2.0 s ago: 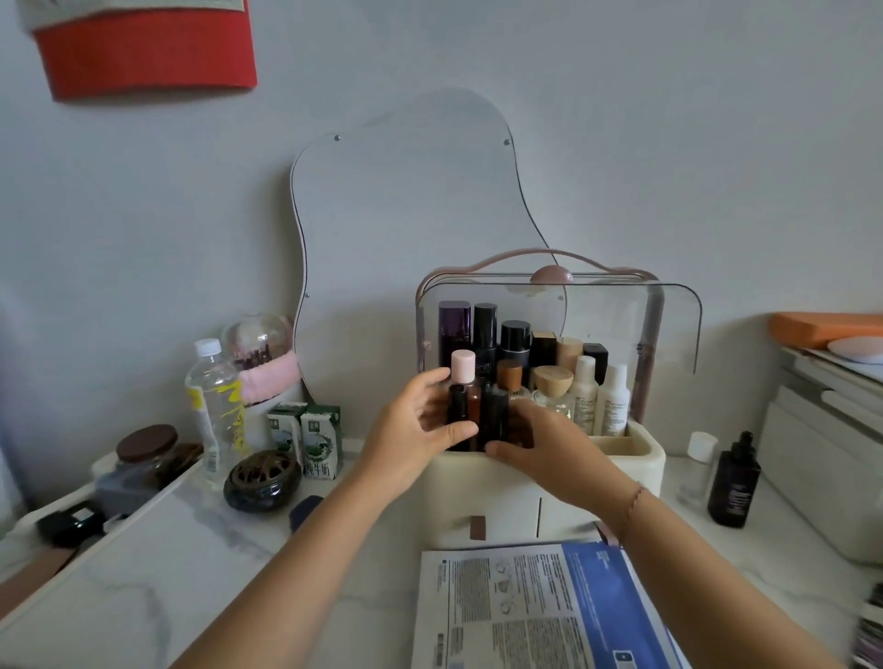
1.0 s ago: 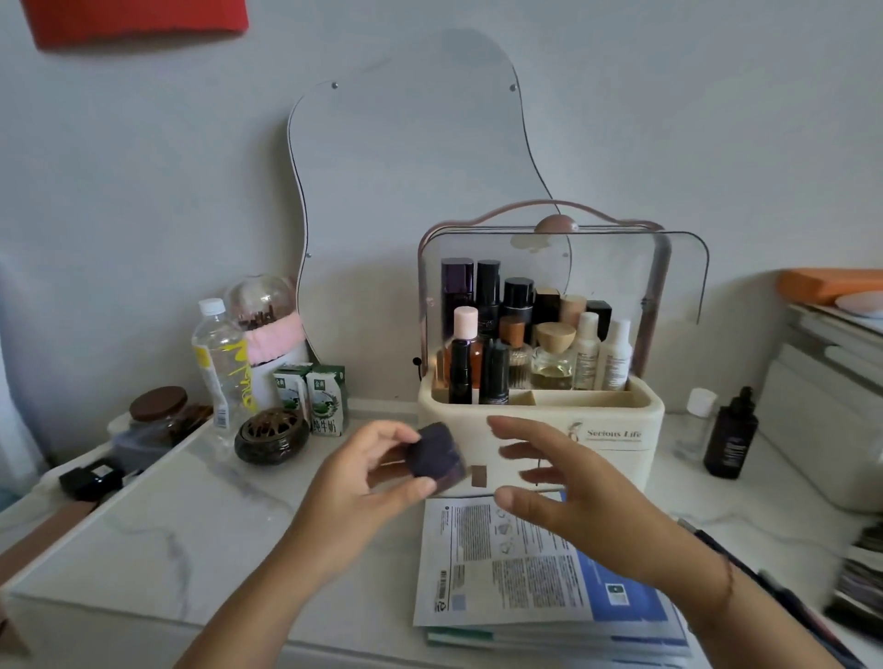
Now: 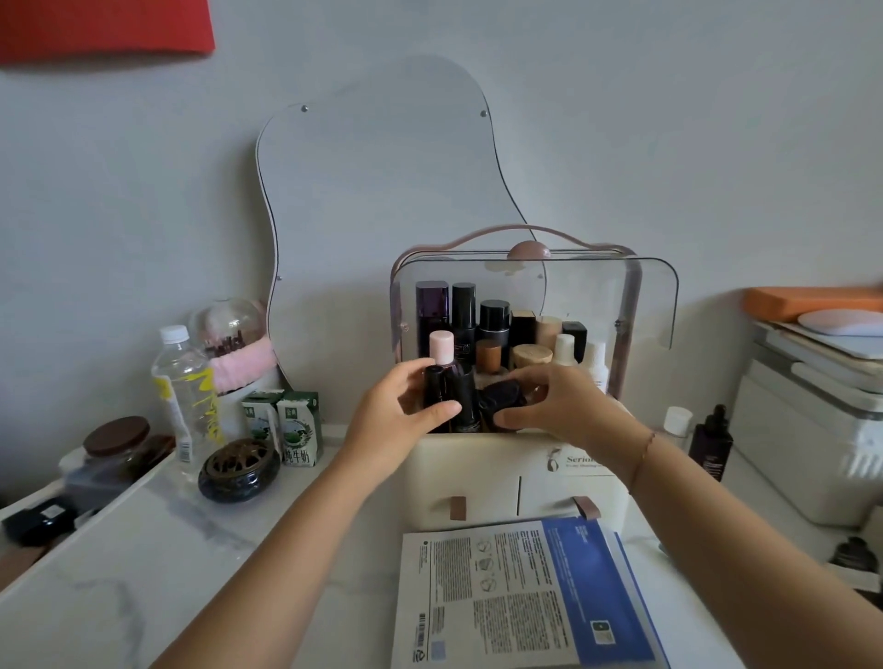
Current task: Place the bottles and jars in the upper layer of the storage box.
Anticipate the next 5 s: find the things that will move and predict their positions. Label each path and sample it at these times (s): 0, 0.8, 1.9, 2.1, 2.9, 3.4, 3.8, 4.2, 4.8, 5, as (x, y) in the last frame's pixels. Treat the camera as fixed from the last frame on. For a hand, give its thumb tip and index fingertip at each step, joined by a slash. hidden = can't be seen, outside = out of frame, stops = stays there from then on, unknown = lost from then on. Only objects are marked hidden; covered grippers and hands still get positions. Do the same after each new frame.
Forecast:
small dark purple jar: (502, 403) (483, 417) stops
dark purple dropper bottle: (711, 446) (711, 446) (709, 457) (708, 454) (734, 420) (604, 375) (601, 392) stops
clear bottle with white cap: (673, 430) (673, 430) (673, 430) (681, 440) (707, 392) (564, 362) (553, 379) (542, 389) stops
short slim black bottle: (436, 392) (420, 392) stops
left hand: (457, 404)/(439, 358) (452, 401)/(446, 375) (515, 472)/(507, 430) (516, 471)/(508, 433) (592, 464)/(567, 405) (572, 384)/(558, 356) (568, 402)/(550, 365) (562, 399)/(543, 363) (497, 436)/(489, 397) (451, 508)/(437, 476)
right hand: (494, 415)/(492, 386) (490, 416)/(484, 412) (669, 426)/(686, 413) (668, 429)/(686, 416) (687, 400)/(696, 368) (562, 349)/(572, 338) (568, 368)/(572, 353) (586, 393)/(600, 352) (611, 424)/(639, 378) (600, 487)/(637, 431)

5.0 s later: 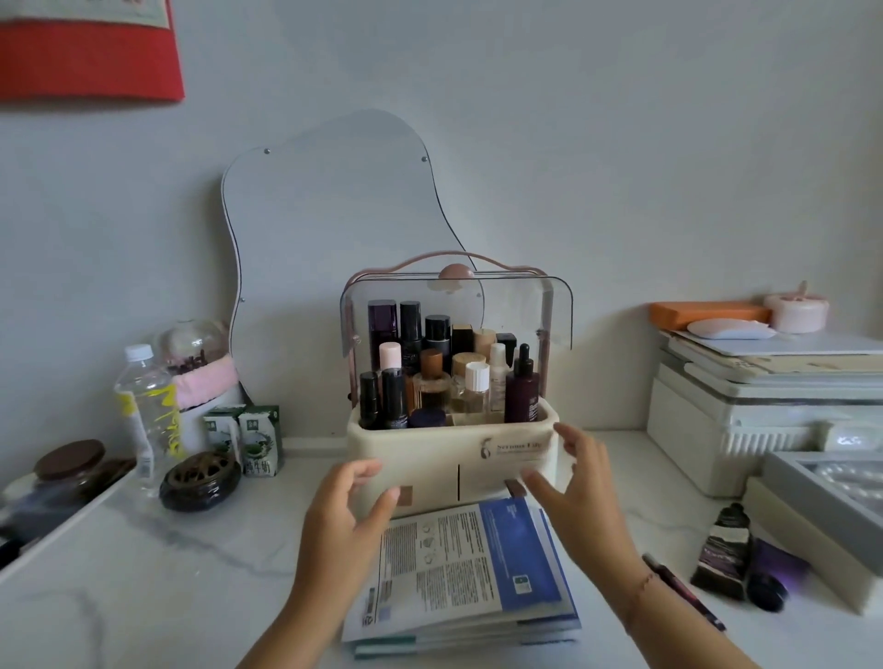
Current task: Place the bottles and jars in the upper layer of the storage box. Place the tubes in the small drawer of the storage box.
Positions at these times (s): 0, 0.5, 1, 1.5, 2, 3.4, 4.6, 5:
bunch of thin dark tubes: (680, 590) (680, 590) (680, 590) (680, 590) (680, 590) (425, 482) (410, 525) (410, 525)
small cream drawer: (407, 490) (402, 495) (403, 497) (401, 525) (395, 579) (406, 578) (395, 573) (401, 504)
left hand: (396, 491)/(384, 465) (401, 501)/(401, 511) (412, 505)/(415, 513) (401, 542)/(407, 548) (403, 603)/(404, 615) (326, 521)/(364, 489) (372, 575)/(358, 506) (391, 500)/(352, 471)
right hand: (521, 467)/(551, 419) (489, 518)/(489, 490) (430, 552)/(437, 516) (449, 575)/(480, 544) (458, 615)/(471, 542) (425, 462)/(451, 486) (463, 546)/(464, 506) (456, 516)/(464, 502)

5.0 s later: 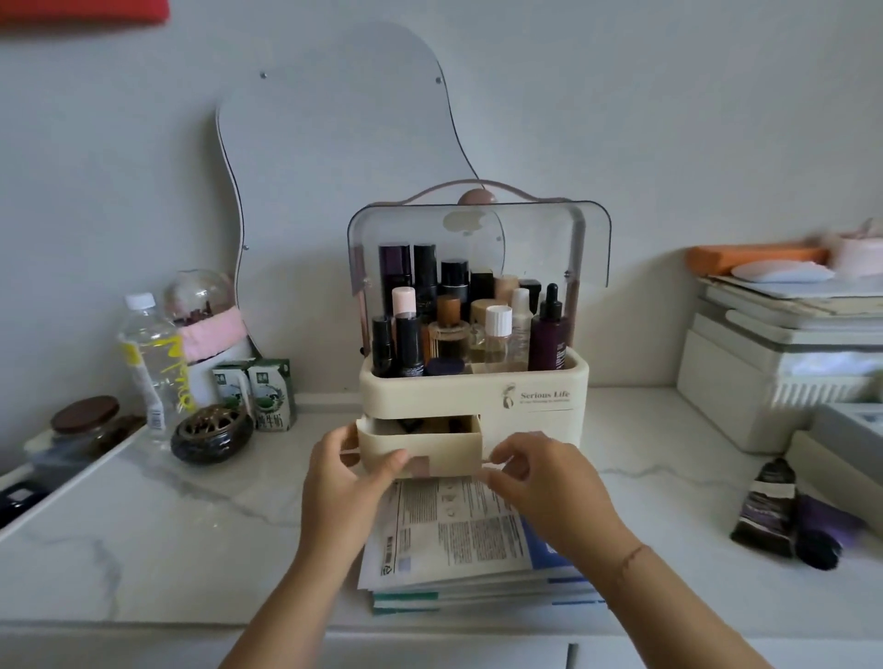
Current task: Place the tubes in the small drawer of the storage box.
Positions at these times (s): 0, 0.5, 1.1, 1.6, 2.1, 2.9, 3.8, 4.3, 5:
pair of wide purple and black tubes: (792, 517) (792, 517) (792, 517) (792, 517) (792, 517) (774, 510) (699, 448) (550, 475) (545, 462)
small cream drawer: (531, 428) (536, 435) (535, 432) (536, 433) (553, 472) (582, 530) (578, 531) (583, 529) (575, 518)
left hand: (409, 449)/(367, 421) (410, 450)/(374, 441) (402, 437)/(371, 433) (512, 535)/(497, 478) (554, 603)/(503, 487) (565, 539)/(530, 474) (547, 516)/(527, 455) (551, 502)/(507, 416) (532, 528)/(519, 488)
right hand: (478, 466)/(486, 453) (533, 439)/(543, 451) (531, 435)/(540, 447) (531, 436)/(541, 450) (548, 485)/(567, 504) (742, 484)/(819, 486) (631, 408)/(629, 429) (512, 438)/(518, 453) (617, 523)/(607, 444)

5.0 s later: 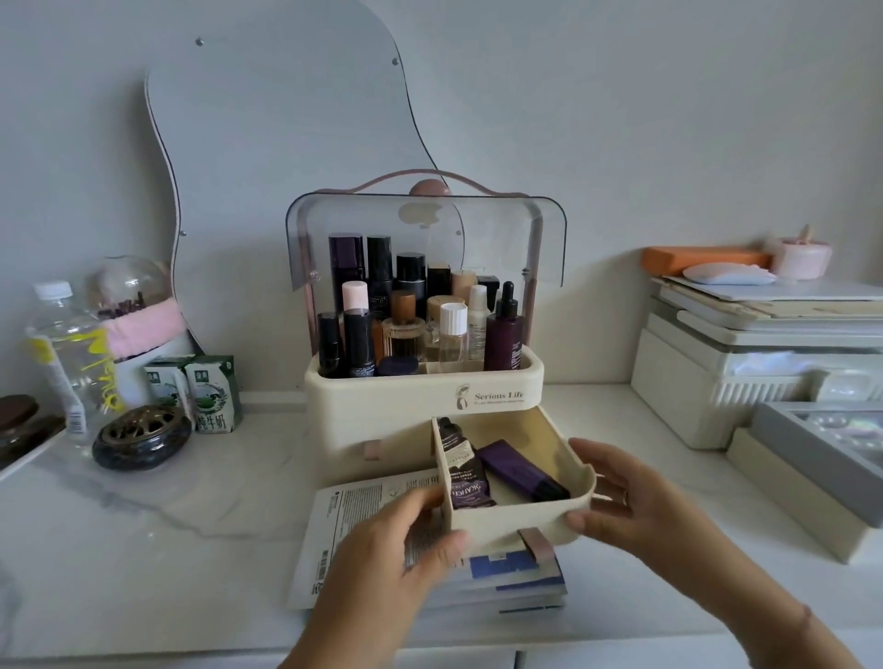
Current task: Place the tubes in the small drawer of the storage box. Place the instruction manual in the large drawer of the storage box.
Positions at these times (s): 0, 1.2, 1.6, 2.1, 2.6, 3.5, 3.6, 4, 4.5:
small cream drawer: (523, 524) (487, 434) stops
large cream drawer: hidden hidden hidden (430, 473) (430, 473) (429, 496) (431, 516) (443, 557) (444, 558)
stack of blue and white printed packets: (414, 543) (414, 543) (398, 535) (162, 549) (130, 513) (138, 522) stops
left hand: (478, 537)/(467, 495) (332, 469)/(317, 467) (335, 511)/(320, 489) (91, 543)/(100, 533) (63, 530)/(27, 497) (360, 444)/(336, 381) (355, 444)/(332, 380) (364, 504)/(360, 461) (366, 547)/(366, 553)
right hand: (564, 529)/(557, 446) (514, 467)/(530, 459) (485, 525)/(479, 486) (274, 525)/(277, 480) (233, 498)/(264, 454) (434, 503)/(419, 524) (436, 526)/(421, 550) (455, 568)/(438, 602) (502, 547)/(517, 541)

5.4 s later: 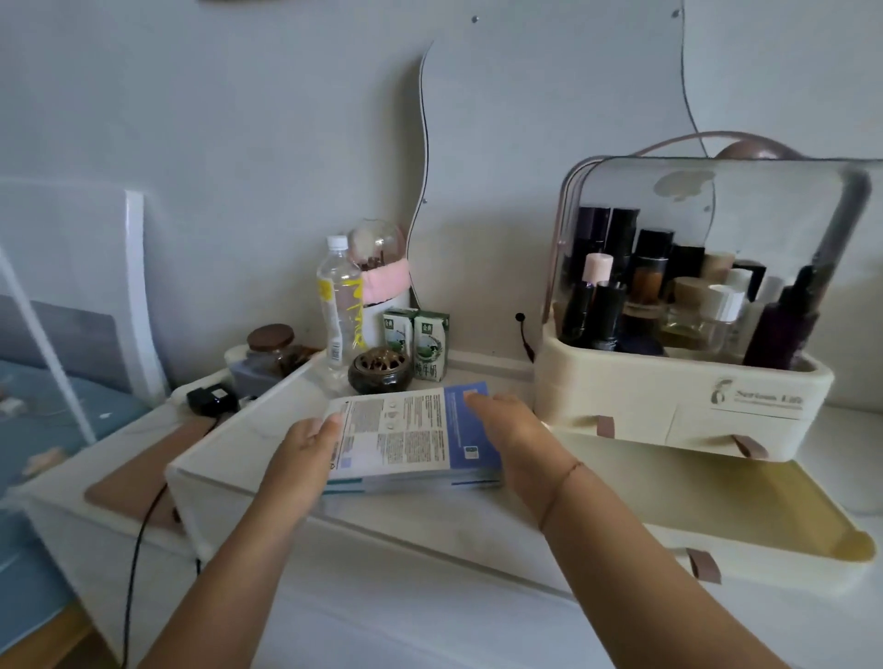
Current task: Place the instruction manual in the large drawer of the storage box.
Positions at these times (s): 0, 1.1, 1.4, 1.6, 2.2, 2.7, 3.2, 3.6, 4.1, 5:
stack of blue and white printed packets: (410, 432) (391, 449) (393, 452) (394, 461) (636, 472) (663, 483) (652, 477) (675, 484) stops
stack of white packets with green oval: hidden (428, 428) (428, 428) (428, 428) (428, 428) (428, 428) (428, 428) (428, 428) (404, 435) (380, 428)
left hand: (335, 413)/(337, 425) (339, 455)/(322, 414) (341, 463)/(333, 420) (344, 470)/(335, 427) (533, 426)/(543, 412) (606, 452)/(587, 437) (632, 508)/(601, 481) (484, 435)/(472, 416) (363, 437)/(334, 427) (328, 430)/(321, 397)
right hand: (465, 395)/(458, 409) (456, 430)/(461, 410) (438, 459)/(447, 432) (446, 466)/(455, 440) (708, 448)/(721, 425) (747, 472)/(737, 465) (710, 523)/(693, 501) (601, 478)/(587, 424) (451, 433)/(480, 415) (446, 440)/(442, 414)

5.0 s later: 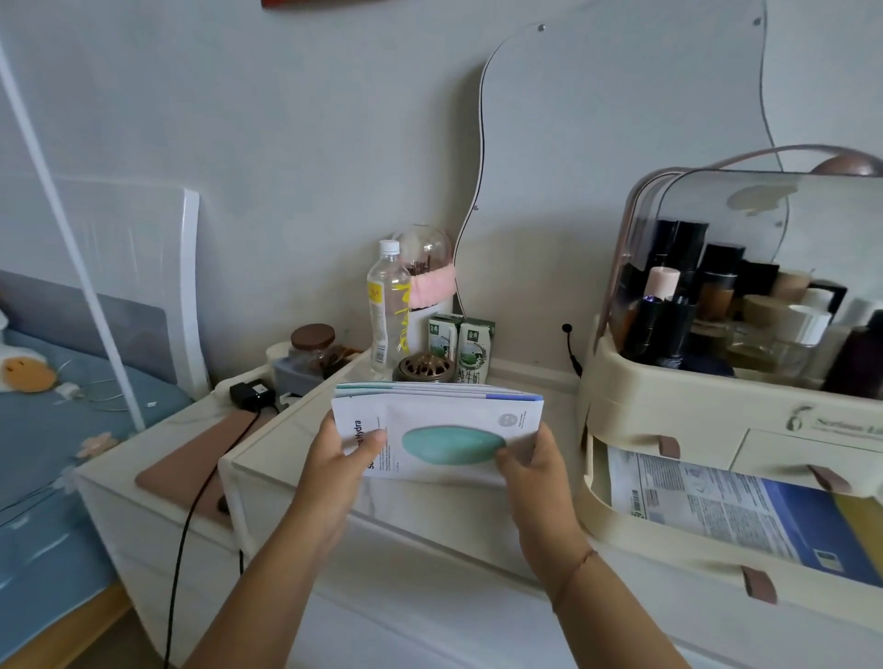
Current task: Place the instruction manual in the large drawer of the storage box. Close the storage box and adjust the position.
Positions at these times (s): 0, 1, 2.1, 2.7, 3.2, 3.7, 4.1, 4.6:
large cream drawer: (753, 575) (753, 575) (753, 575) (746, 557) (727, 493) (731, 488) (768, 485) (768, 485)
stack of white packets with green oval: (437, 436) (744, 523) (747, 507) (723, 502) hidden hidden hidden hidden
left hand: (380, 433)/(375, 400) (638, 462)/(651, 466) (676, 540)/(682, 500) (651, 519)/(574, 435) (613, 471)/(605, 427) (610, 466)/(597, 420) (596, 324)/(575, 316) (658, 287)/(611, 274)
right hand: (499, 451)/(498, 425) (835, 510)/(838, 523) (831, 573)/(803, 530) (819, 570)/outside (821, 513)/(822, 476) (819, 507)/(829, 473) outside outside

